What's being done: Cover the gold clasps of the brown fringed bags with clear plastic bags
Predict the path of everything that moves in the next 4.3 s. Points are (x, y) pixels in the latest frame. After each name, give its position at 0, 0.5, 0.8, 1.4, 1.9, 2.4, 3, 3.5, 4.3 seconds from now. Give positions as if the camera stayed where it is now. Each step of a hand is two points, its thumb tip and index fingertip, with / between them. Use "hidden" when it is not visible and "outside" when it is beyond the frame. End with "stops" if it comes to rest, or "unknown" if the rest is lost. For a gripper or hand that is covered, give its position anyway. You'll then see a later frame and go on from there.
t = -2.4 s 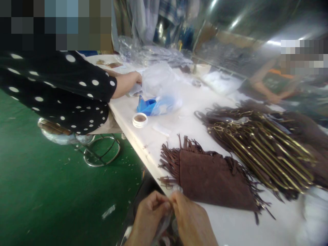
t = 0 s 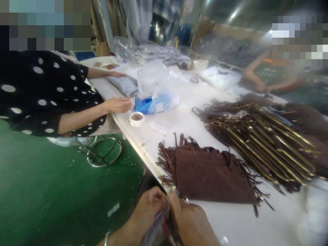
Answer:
small clear plastic bag: (161, 217) (167, 205) (167, 203) (167, 204) (168, 204) (161, 216) (164, 220) (164, 219) (167, 224)
right hand: (182, 212)/(169, 195) (184, 208)/(171, 197) (182, 208)/(171, 199) (181, 207)/(171, 199) (181, 207)/(171, 200) (181, 209)/(171, 201) (182, 208)/(171, 203) (181, 208)/(171, 205) (186, 214)/(181, 192)

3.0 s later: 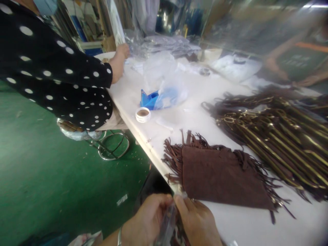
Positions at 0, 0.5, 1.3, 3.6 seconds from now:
stack of brown fringed bags with gold zippers: (277, 143) (277, 143) (277, 143) (288, 146)
right hand: (187, 207)/(176, 201) (186, 206)/(176, 203) (192, 214)/(187, 191) outside

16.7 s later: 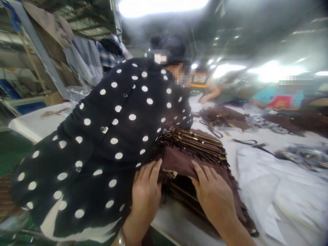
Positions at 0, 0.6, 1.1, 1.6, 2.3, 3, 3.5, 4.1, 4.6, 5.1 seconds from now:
left hand: (156, 176)/(161, 160) (155, 176)/(155, 165) (158, 192)/(150, 173) (157, 193)/(153, 173) (163, 192)/(161, 176) (184, 196)/(174, 187) unknown
right hand: (191, 177)/(191, 164) (194, 189)/(186, 177) (195, 200)/(186, 184) (195, 199)/(192, 181) (203, 196)/(198, 181) (208, 201)/(203, 185) (216, 206)/(211, 189) outside outside outside

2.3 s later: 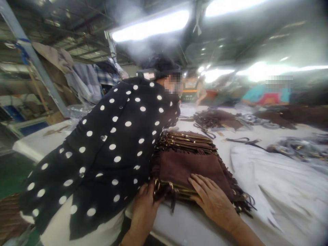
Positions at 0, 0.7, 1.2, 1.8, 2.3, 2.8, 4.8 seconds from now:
left hand: (158, 194)/(156, 179) (176, 195)/(167, 188) unknown
right hand: (196, 194)/(191, 180) (201, 198)/(194, 183) (207, 201)/(201, 185) outside outside outside unknown

